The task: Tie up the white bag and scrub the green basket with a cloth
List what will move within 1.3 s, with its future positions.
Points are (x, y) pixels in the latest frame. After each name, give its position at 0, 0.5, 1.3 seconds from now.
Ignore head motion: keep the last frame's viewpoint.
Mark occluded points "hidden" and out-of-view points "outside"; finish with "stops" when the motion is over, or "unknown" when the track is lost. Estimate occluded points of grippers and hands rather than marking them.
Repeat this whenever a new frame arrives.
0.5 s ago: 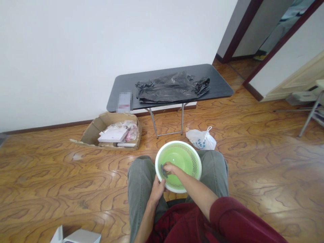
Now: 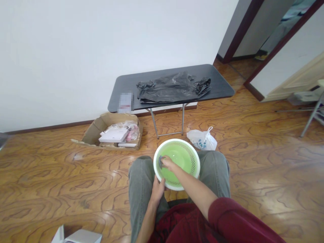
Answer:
small gray cloth: (160, 162) (166, 157) (174, 149)

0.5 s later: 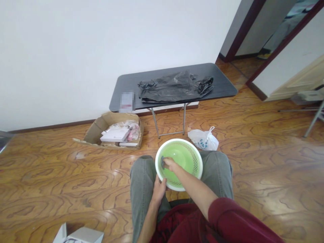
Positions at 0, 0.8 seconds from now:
small gray cloth: (167, 156) (175, 148)

